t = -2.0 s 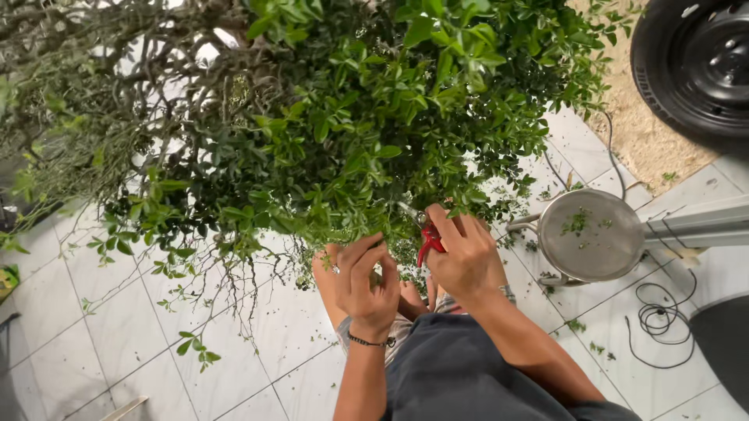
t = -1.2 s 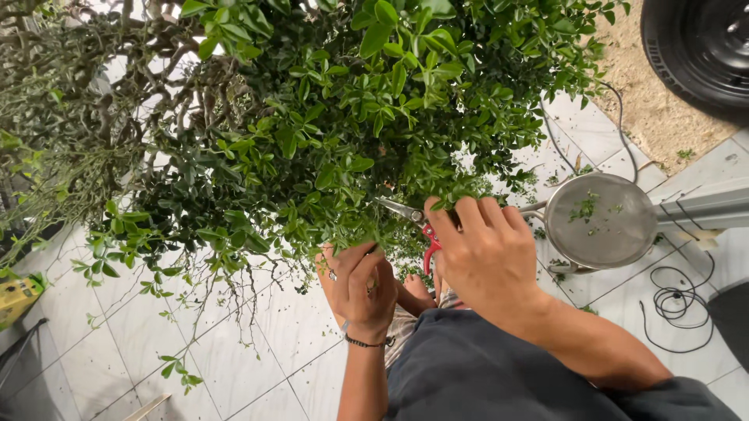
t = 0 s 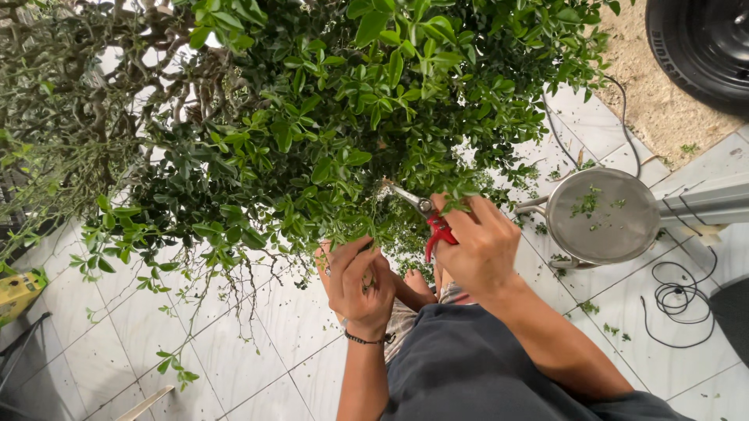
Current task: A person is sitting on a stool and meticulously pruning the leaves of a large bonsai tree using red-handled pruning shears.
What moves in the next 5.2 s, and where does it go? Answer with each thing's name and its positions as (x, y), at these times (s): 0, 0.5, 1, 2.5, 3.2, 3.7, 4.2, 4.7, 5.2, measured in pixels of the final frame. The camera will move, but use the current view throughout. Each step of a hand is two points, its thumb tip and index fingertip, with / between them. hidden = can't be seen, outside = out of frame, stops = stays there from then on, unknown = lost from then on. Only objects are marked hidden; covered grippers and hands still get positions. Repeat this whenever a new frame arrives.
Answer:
red-handled pruning shears: (431, 213) (432, 211) (436, 206) (438, 235) (434, 229) (439, 230) (445, 229) stops
left hand: (373, 253)/(377, 256) (370, 247)/(379, 253) (362, 250)/(370, 256) (361, 253)/(360, 257) (354, 246)/(351, 248) (344, 243)/(342, 243) (331, 241)/(328, 237) stops
right hand: (449, 227)/(437, 214) (459, 224)/(444, 210) (464, 228)/(449, 202) (457, 246)/(441, 227) (447, 237)/(438, 228) (449, 237)/(435, 220) (460, 228)/(444, 218) (451, 226)/(433, 214) (455, 229)/(442, 216)

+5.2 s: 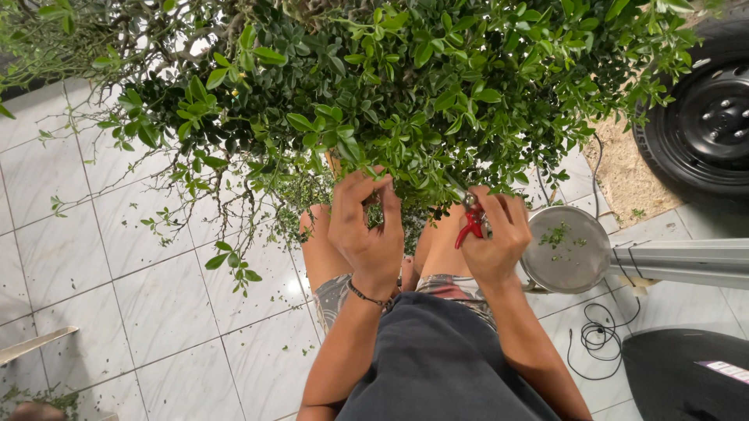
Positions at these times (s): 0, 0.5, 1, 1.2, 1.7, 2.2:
red-handled pruning shears: (472, 210) (454, 211) (460, 211) (452, 209) (451, 211) (452, 218)
right hand: (479, 216)/(475, 199) (456, 207)/(454, 189) (462, 209)/(462, 190) (454, 202)/(451, 187) (456, 206)/(455, 191) (451, 217)/(448, 203)

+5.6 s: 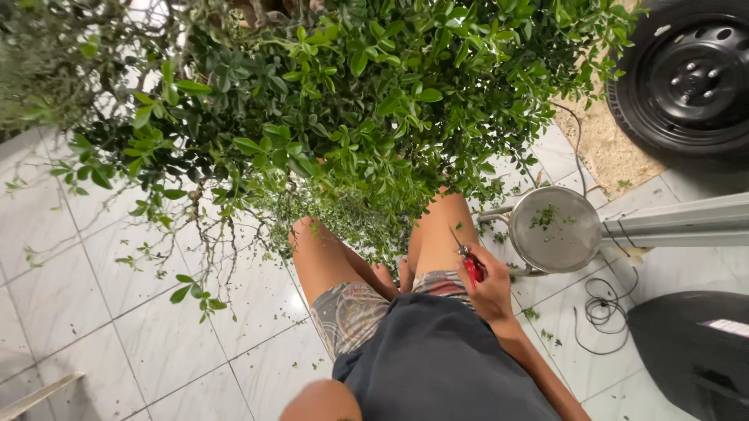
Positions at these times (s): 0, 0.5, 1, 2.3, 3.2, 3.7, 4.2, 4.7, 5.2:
red-handled pruning shears: (468, 258) (449, 275) (468, 264) (437, 200) (439, 195) (435, 194) (435, 199) (440, 194) (442, 191)
right hand: (458, 269)/(461, 256) (446, 285)/(443, 271) (458, 276)/(452, 264) (447, 211)/(414, 223) (448, 201)/(422, 214) (445, 201)/(414, 215) (445, 207)/(417, 221) (444, 203)/(419, 211) (446, 202)/(426, 212)

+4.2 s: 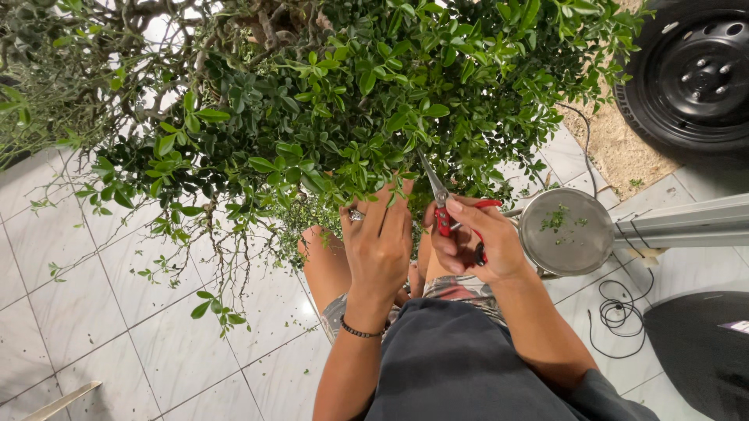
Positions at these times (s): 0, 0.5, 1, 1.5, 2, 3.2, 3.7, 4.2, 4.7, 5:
red-handled pruning shears: (445, 205) (449, 200) (451, 196) (452, 195) (451, 193) (444, 195) (443, 193) (467, 186) (468, 189) (463, 191)
left hand: (399, 209)/(407, 190) (396, 209)/(403, 202) (399, 205)/(405, 209) (397, 209)/(403, 213) (398, 210)/(404, 207) (402, 205)/(410, 193) (401, 205)/(408, 196) (395, 207)/(403, 195) stops
right hand: (455, 212)/(428, 227) (454, 209)/(429, 216) (455, 207)/(436, 217) (458, 207)/(437, 214) (456, 207)/(436, 217) (439, 204)/(429, 219) (448, 206)/(438, 222) (453, 198)/(455, 212) (458, 198)/(454, 216) (461, 205)/(451, 217)

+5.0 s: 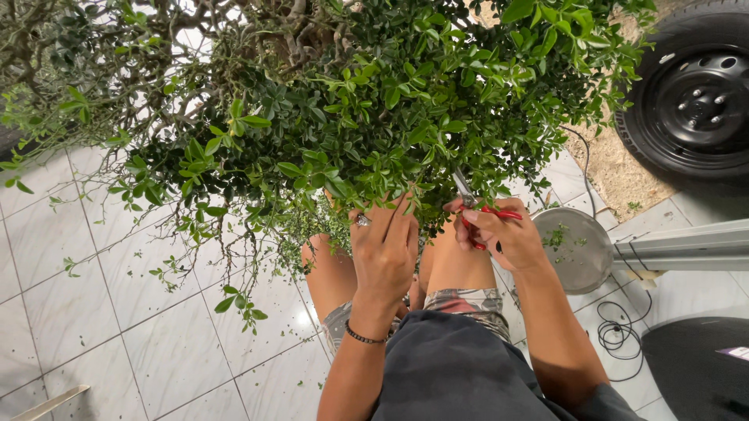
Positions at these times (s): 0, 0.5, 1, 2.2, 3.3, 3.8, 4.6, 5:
red-handled pruning shears: (470, 205) (469, 204) (460, 214) (464, 204) (467, 199) (479, 195) (488, 191) (491, 189)
left hand: (401, 217)/(411, 209) (403, 222)/(412, 218) (409, 218)/(416, 222) (409, 216)/(414, 218) (419, 214)/(435, 187) stops
right hand: (468, 219)/(457, 230) (466, 218)/(450, 218) (460, 228)/(443, 235) (459, 217)/(453, 239) (456, 212)/(461, 251) (479, 210)/(481, 240) (483, 204)/(492, 236) (486, 208)/(496, 240)

